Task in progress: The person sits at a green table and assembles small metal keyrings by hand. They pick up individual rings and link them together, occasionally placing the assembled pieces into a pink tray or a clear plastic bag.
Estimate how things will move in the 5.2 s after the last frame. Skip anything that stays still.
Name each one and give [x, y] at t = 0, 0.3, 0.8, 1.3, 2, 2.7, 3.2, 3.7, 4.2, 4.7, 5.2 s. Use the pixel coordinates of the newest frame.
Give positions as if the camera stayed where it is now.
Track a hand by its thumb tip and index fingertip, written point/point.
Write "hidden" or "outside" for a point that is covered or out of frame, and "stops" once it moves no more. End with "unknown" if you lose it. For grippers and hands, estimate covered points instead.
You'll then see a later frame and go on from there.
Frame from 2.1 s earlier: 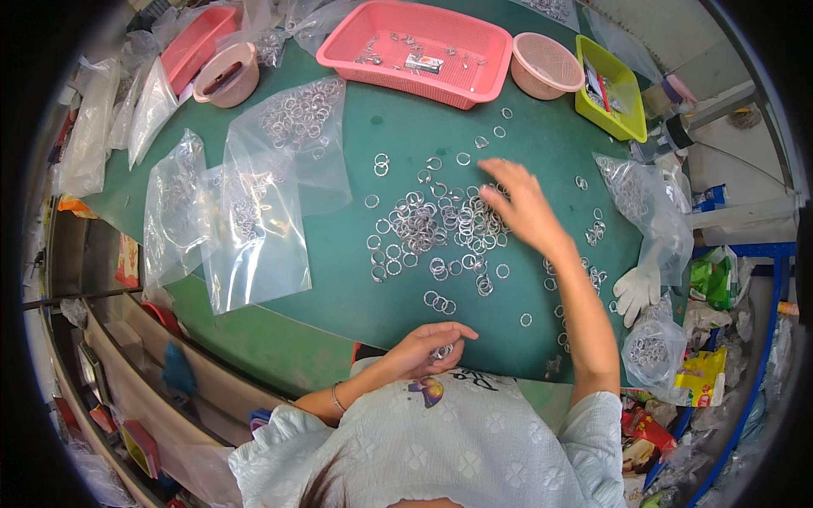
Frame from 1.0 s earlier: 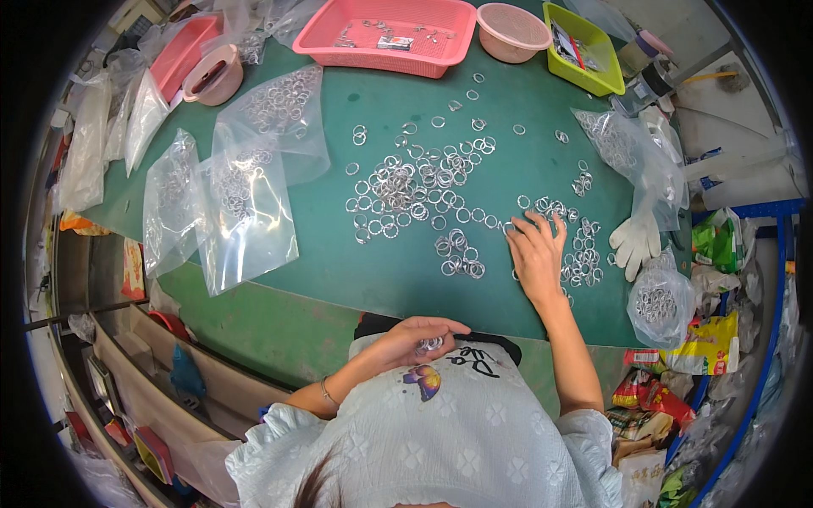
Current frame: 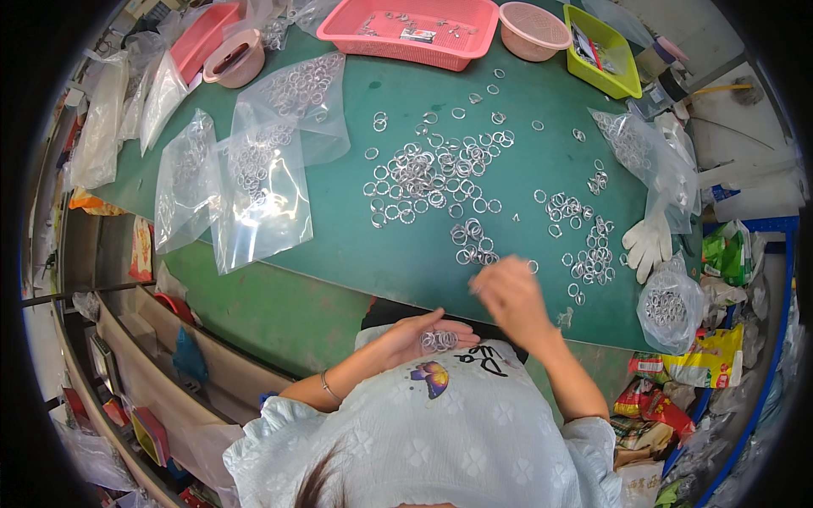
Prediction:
bunch of metal rings: [438, 340] [444, 327] [430, 291] [425, 273] [424, 286] [434, 288] [418, 328] [408, 320] [417, 312] stops
small cluster of linked rings: hidden hidden hidden hidden hidden hidden hidden [490, 210] [516, 224] [499, 241] [514, 230]
left hand: [446, 313]/[470, 328] [447, 303]/[467, 308] [429, 266]/[450, 263] [420, 247]/[437, 239] [433, 262]/[447, 252] [435, 272]/[453, 263] [424, 307]/[435, 317] [424, 294]/[426, 322] [431, 287]/[450, 295] stops
right hand: [482, 290]/[479, 285] [486, 219]/[488, 209] [455, 233]/[455, 224] [446, 238]/[447, 230] [489, 226]/[496, 202] [484, 244]/[500, 205] [441, 308]/[429, 278] [503, 210]/[501, 204] [529, 208]/[526, 207] [522, 236]/[520, 215] [520, 234]/[520, 227]

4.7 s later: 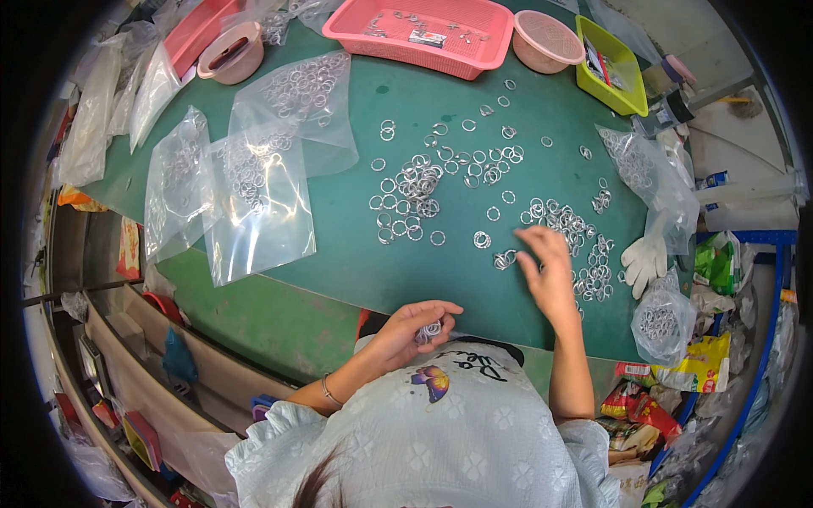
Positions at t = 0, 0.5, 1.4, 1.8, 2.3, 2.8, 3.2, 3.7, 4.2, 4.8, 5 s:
bunch of metal rings: [428, 333] [429, 331] [433, 331] [453, 297] [458, 301] [452, 304] [454, 298] [451, 294] [455, 297] [454, 297] [449, 295]
small cluster of linked rings: [504, 259] [520, 249] [518, 264] [489, 272] [492, 280] [484, 275] [478, 279] [481, 278] [482, 285] stops
left hand: [442, 308]/[459, 313] [442, 309]/[459, 311] [446, 308]/[461, 311] [481, 294]/[480, 282] [484, 294]/[482, 287] [469, 271]/[478, 276] [468, 274]/[474, 281] [465, 269]/[474, 279] [468, 273]/[478, 290] [482, 297]/[487, 287] [475, 292]/[482, 289]
right hand: [528, 255]/[527, 234] [526, 253]/[526, 245] [527, 253]/[527, 252] [497, 269]/[496, 265] [494, 269]/[490, 266] [492, 271]/[484, 271] [489, 276]/[482, 274] [498, 272]/[488, 269] [494, 278]/[487, 281] stops

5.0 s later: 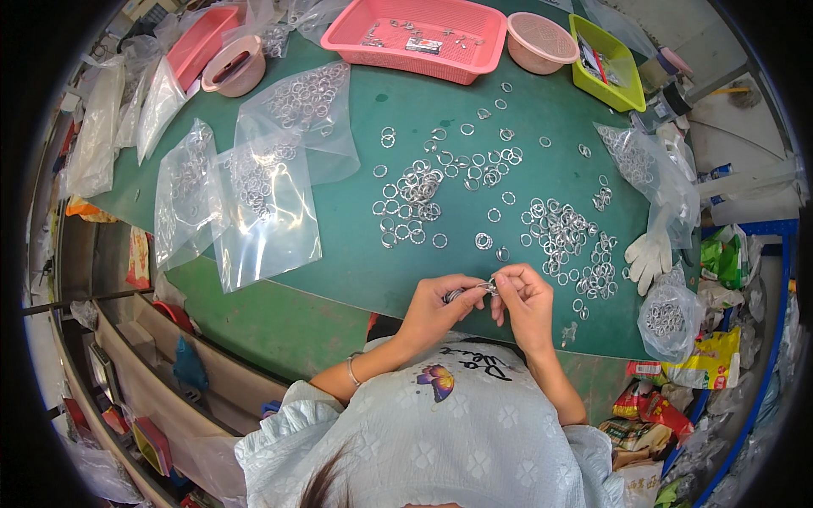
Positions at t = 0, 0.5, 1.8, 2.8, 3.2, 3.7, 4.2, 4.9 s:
bunch of metal rings: [452, 296] [446, 295] [445, 281] [441, 268] [470, 260] [468, 223] [468, 229] [470, 234]
linked pair of metal rings: [506, 135] [506, 135] [506, 135] [506, 135] [506, 135] [506, 135] [511, 140] [519, 146]
left hand: [478, 292]/[485, 290] [474, 284]/[482, 286] [468, 281]/[477, 270] [453, 247]/[461, 238] [473, 236]/[491, 240] [465, 197]/[484, 196] [467, 204]/[482, 201] [477, 212]/[486, 204]
right hand: [498, 277]/[494, 279] [495, 285]/[494, 284] [491, 205]/[497, 180] [492, 192]/[489, 182] [521, 165]/[526, 151] [497, 205]/[494, 194] [470, 134]/[478, 126] [520, 150]/[518, 144]

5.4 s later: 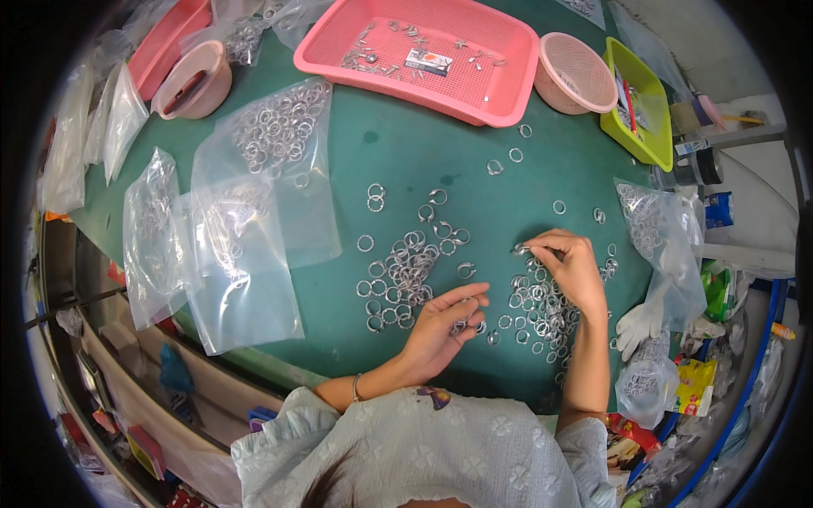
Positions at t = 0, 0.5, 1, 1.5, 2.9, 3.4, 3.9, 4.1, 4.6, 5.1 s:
bunch of metal rings: [459, 324] [458, 325] [464, 331] [452, 330] [475, 375] [473, 362] [471, 375] [471, 376] [473, 378] [475, 372]
linked pair of metal rings: [520, 249] [517, 276] [498, 323] hidden hidden hidden hidden hidden hidden hidden
left hand: [476, 305]/[485, 286] [475, 300]/[484, 289] [495, 332]/[490, 328] [478, 332]/[480, 316] [491, 356]/[504, 354] [480, 337]/[499, 335] [487, 356]/[500, 357] [483, 354]/[499, 358] [489, 366]/[502, 353] [488, 354]/[502, 341]
right hand: [533, 249]/[530, 243] [527, 269]/[520, 269] [508, 325]/[504, 323] [512, 341]/[506, 344] [538, 263]/[549, 252] [516, 354]/[524, 352] [536, 327]/[548, 316] [563, 328]/[572, 322] [543, 302]/[557, 289] [524, 336]/[534, 332]

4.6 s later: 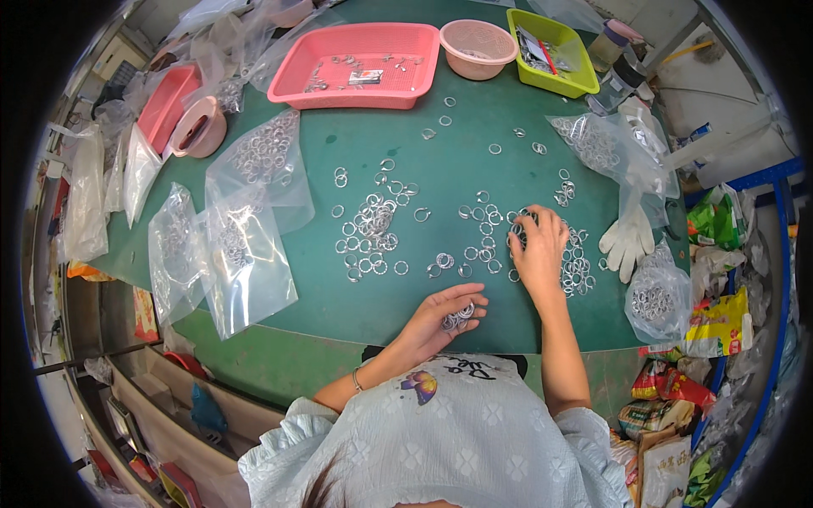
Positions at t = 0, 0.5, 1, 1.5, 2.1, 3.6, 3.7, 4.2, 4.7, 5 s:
bunch of metal rings: [457, 316] [458, 309] [460, 319] [456, 319] [459, 318] [461, 328] stops
left hand: [467, 298]/[481, 288] [463, 285]/[478, 276] [470, 300]/[481, 293] [467, 297]/[483, 292] [466, 301]/[479, 292] [476, 306]/[489, 299] [478, 309]/[489, 301] [475, 311]/[485, 303] [473, 314]/[484, 308] [466, 305]/[486, 317]
right hand: [511, 235]/[518, 219] [495, 263]/[502, 256] [488, 263]/[495, 245] [495, 257]/[502, 249] [524, 257]/[545, 236] [518, 272]/[522, 264] [516, 265]/[520, 258] [491, 287]/[495, 259] [568, 268]/[570, 257] [553, 275]/[558, 261]

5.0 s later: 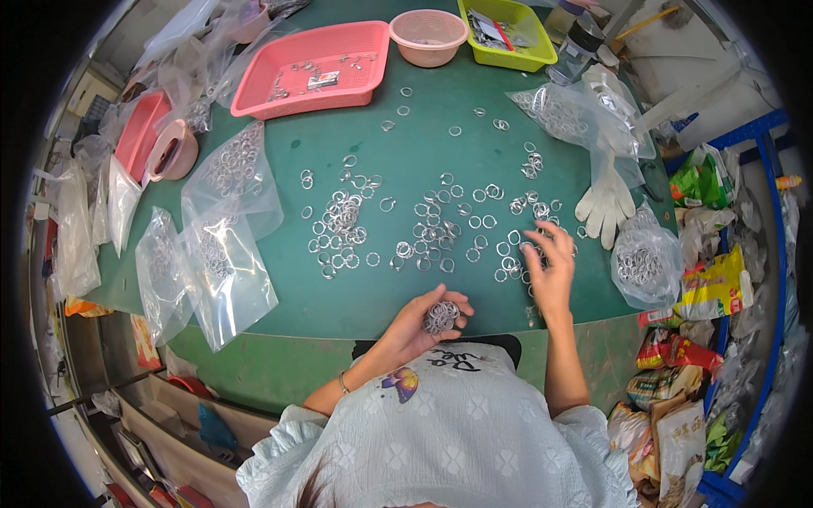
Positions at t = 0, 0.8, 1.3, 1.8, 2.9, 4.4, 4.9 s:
bunch of metal rings: [441, 317] [444, 315] [442, 309] [431, 302] [409, 330] [383, 316] [377, 315]
left hand: [442, 289]/[464, 299] [450, 296]/[463, 288] [443, 288]/[456, 278] [433, 279]/[446, 273] [411, 300]/[431, 304] [383, 294]/[401, 288] [373, 286]/[395, 289]
right hand: [530, 250]/[533, 235] [477, 224]/[483, 214] [492, 223]/[495, 214] [490, 223]/[492, 213] [365, 257]/[348, 229] [371, 222]/[366, 211] [365, 207]/[365, 190]

